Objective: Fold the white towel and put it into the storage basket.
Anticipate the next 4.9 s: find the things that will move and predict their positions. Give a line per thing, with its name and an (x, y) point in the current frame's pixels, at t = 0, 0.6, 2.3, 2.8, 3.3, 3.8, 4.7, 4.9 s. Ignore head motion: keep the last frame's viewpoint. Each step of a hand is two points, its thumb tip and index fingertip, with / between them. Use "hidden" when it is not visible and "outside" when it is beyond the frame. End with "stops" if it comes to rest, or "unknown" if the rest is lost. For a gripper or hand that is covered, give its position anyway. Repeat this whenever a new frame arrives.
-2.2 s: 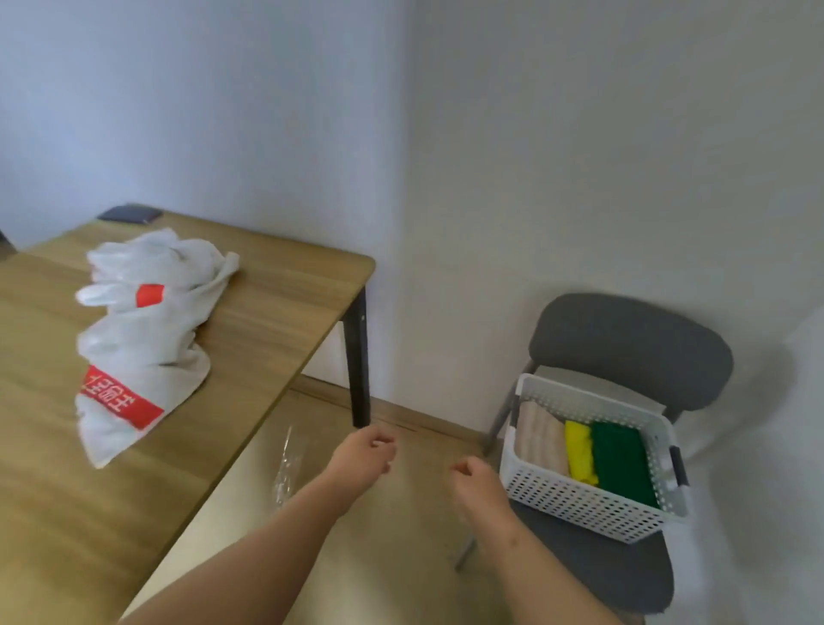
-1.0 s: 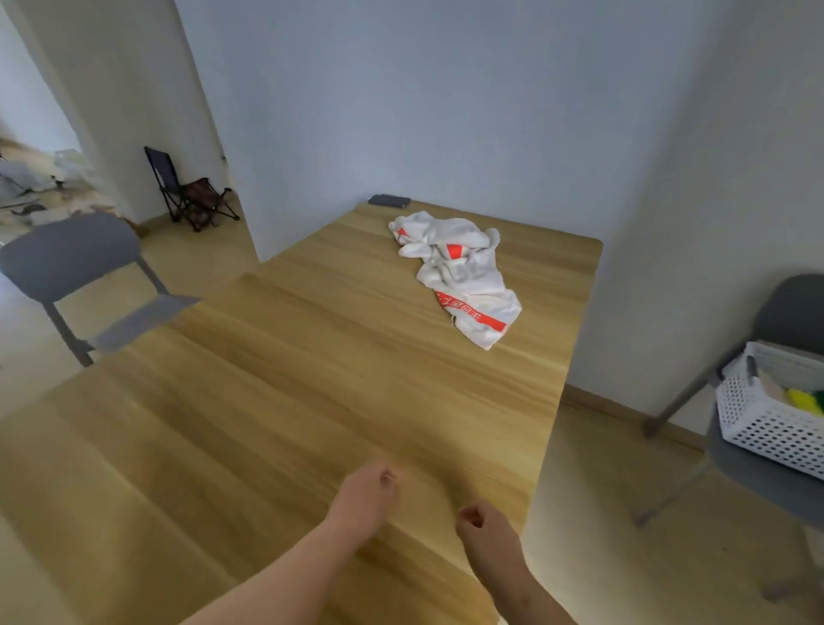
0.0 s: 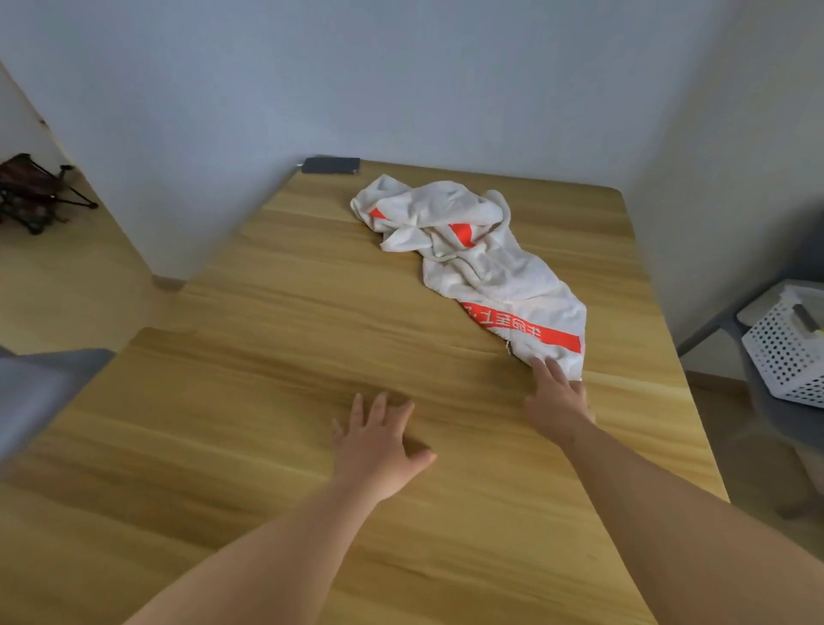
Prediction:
white towel with red printed stripe: (512, 289) (515, 380) (601, 466) (645, 540) (550, 586) (543, 565) outside outside
white towel with red printed stripe: (425, 215) (425, 215) (371, 385) (416, 487) (412, 373) stops
left hand: (434, 444)/(410, 393) (483, 539)/(482, 459) (591, 526)/(645, 539) (492, 558)/(529, 541) (466, 603)/(467, 601) (527, 477)/(521, 468) outside outside
right hand: (541, 397)/(533, 353) (487, 540)/(496, 561) outside/(678, 609) outside (590, 607)/(616, 565) (575, 578)/(587, 537) outside outside

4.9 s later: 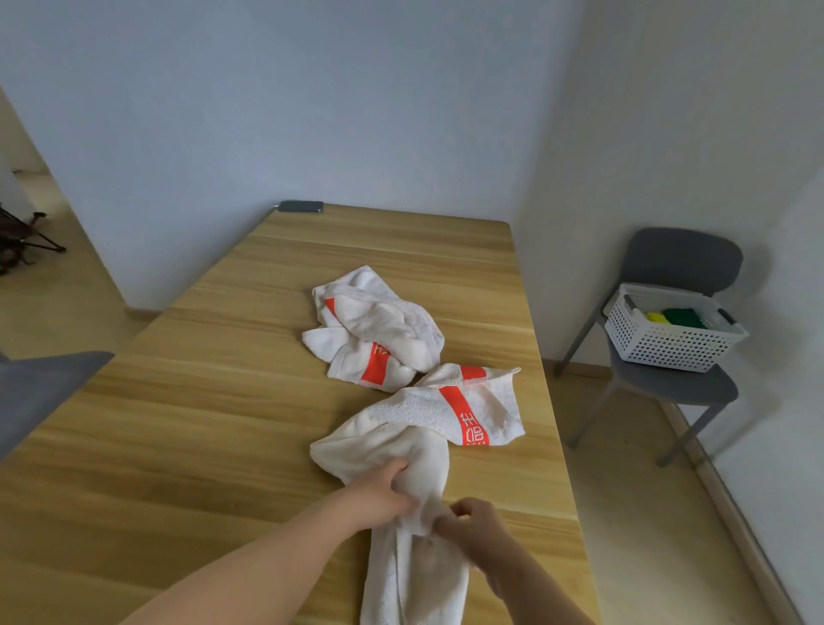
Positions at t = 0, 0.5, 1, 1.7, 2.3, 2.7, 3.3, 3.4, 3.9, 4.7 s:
white towel with red printed stripe: (418, 464) (367, 453) (256, 463) (214, 436) (246, 423) (251, 428) (277, 392) (279, 393) (230, 378) (291, 452)
left hand: (418, 496)/(410, 458) (342, 457)/(351, 426) (230, 419)/(256, 389) (223, 348)/(227, 345) (243, 308)/(239, 313) (249, 392)/(257, 370) (207, 346)/(201, 360) (184, 323)/(201, 324) (118, 260)/(87, 280) (292, 511)/(308, 459)
right hand: (433, 517)/(437, 526) (365, 427)/(347, 426) (214, 420)/(232, 407) (233, 373)/(223, 375) (272, 364)/(297, 332) (308, 355)/(280, 342) (401, 364)/(385, 355) (409, 373)/(402, 368) (389, 340)/(390, 347) (375, 509)/(431, 527)

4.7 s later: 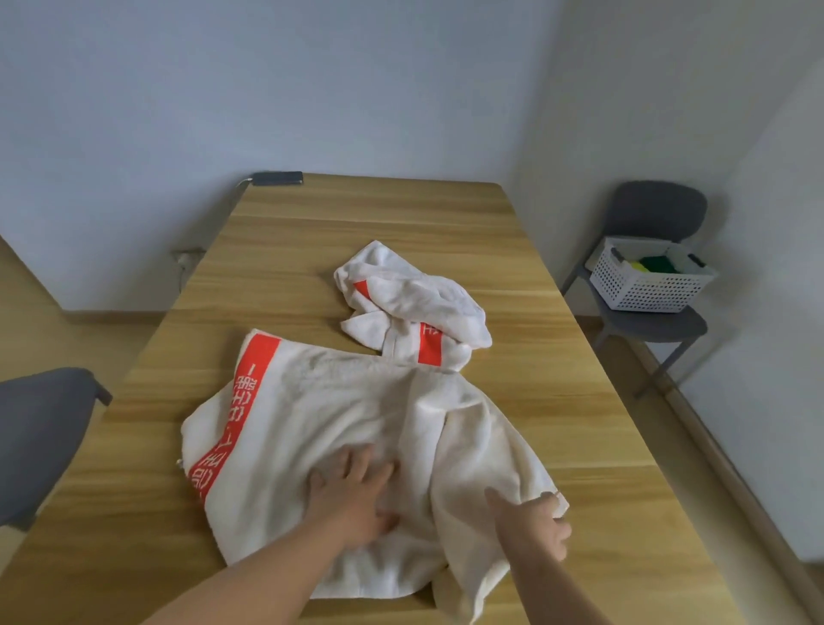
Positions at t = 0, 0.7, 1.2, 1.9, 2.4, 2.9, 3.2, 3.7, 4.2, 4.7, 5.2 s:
white towel with red printed stripe: (380, 451) (414, 440) (424, 447) (468, 463) (474, 457) (445, 468) (430, 464) (419, 482) (405, 485) (428, 489) (548, 486)
left hand: (400, 511)/(394, 455) (394, 484)/(391, 446) (477, 521)/(484, 525) (523, 501)/(503, 470) (259, 455)/(256, 437) (242, 469)/(223, 460) (222, 447)/(211, 449) (200, 508)/(189, 495) (140, 476)/(150, 463) (318, 392)/(331, 377) (670, 460)/(655, 436)
right hand: (490, 493)/(540, 499) (613, 431)/(634, 424) (601, 438)/(597, 450) (586, 481)/(565, 447) (372, 517)/(356, 474) (337, 540)/(329, 487) (332, 534)/(330, 485) (331, 538)/(330, 488) (289, 539)/(294, 492) (417, 463)/(417, 447) (655, 490)/(639, 495)

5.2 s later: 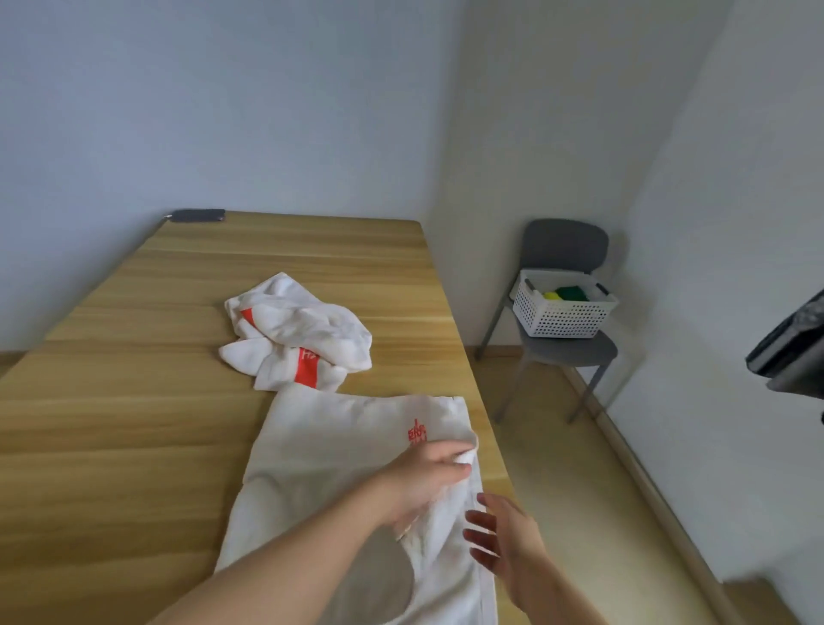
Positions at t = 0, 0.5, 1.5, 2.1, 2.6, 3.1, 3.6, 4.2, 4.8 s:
white towel with red printed stripe: (360, 496) (380, 512) (376, 481) (379, 498) (369, 509) (374, 502) (379, 504) (377, 512) (375, 501)
left hand: (470, 462)/(472, 442) (407, 482)/(410, 478) (404, 441)/(404, 427) (384, 560)/(383, 529) (346, 575)/(348, 540) (348, 577)/(346, 574) outside/(243, 624) outside/(245, 609) outside
right hand: (480, 498)/(468, 503) (488, 511)/(486, 514) (459, 436)/(468, 412) (496, 553)/(492, 547) (488, 586)/(477, 596) (511, 564)/(496, 555) (477, 575)/(478, 587) (497, 572)/(508, 551) outside

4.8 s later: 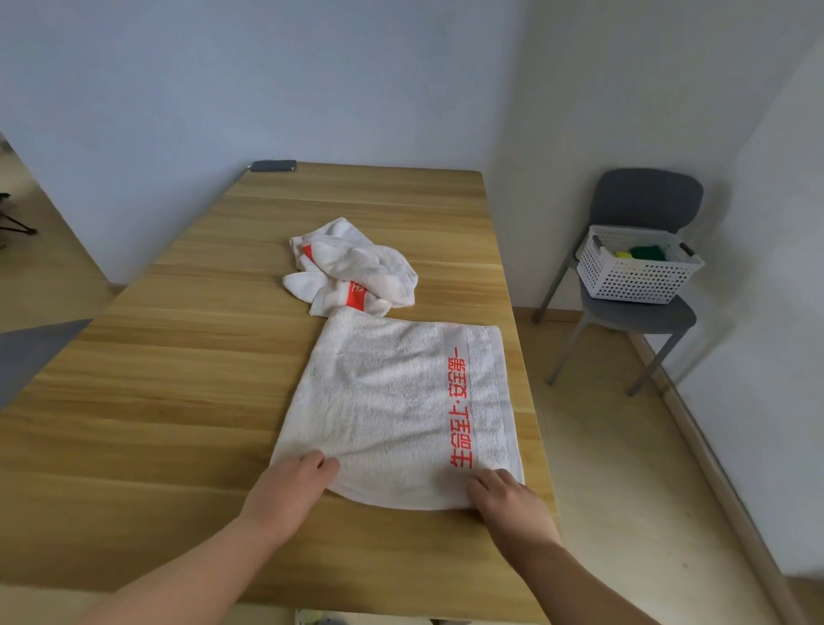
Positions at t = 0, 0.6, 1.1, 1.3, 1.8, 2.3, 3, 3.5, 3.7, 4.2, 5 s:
white towel with red printed stripe: (402, 410) (401, 418) (401, 378) (402, 372) (395, 384) (381, 413) (431, 416) (435, 412) (438, 413) (440, 422) (494, 436)
left hand: (274, 539)/(309, 506) (349, 468)/(341, 453) (304, 332)/(311, 329) (308, 318)/(310, 319) (340, 374)/(298, 366) (289, 383)/(288, 393) (446, 365)/(445, 353) (481, 407)/(478, 387) (468, 411)/(475, 388) (417, 418)/(393, 430) (458, 409)/(480, 386)
right hand: (508, 570)/(483, 529) (483, 479)/(479, 455) (496, 339)/(492, 344) (493, 319)/(485, 321) (462, 374)/(470, 355) (473, 431)/(480, 435) (487, 437)/(474, 431) (482, 426)/(474, 433) (469, 403)/(468, 427) (476, 430)/(477, 428) (533, 458)/(548, 428)

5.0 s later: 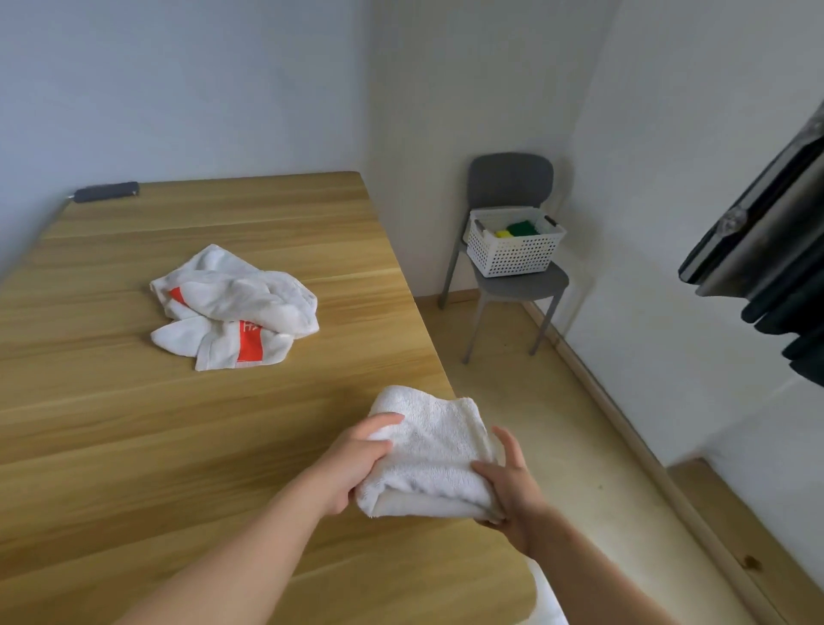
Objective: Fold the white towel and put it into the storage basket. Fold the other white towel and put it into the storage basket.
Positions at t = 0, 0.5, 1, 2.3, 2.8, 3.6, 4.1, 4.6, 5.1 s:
white towel with red printed stripe: (431, 455) (621, 386) (622, 295) (508, 221) (503, 237) stops
left hand: (390, 439)/(406, 408) (613, 382)/(580, 350) (614, 285)/(595, 273) (498, 224)/(486, 218) (502, 246)/(487, 233) (510, 215)/(505, 218) (544, 231)/(550, 226) (425, 275)/(422, 273) (290, 323)/(282, 320)
right hand: (471, 464)/(478, 430) (659, 401)/(645, 379) (650, 299)/(640, 286) (525, 226)/(515, 218) (517, 239)/(509, 236) (530, 218)/(529, 220) (565, 238)/(562, 240) (487, 262)/(487, 263) (382, 304)/(376, 307)

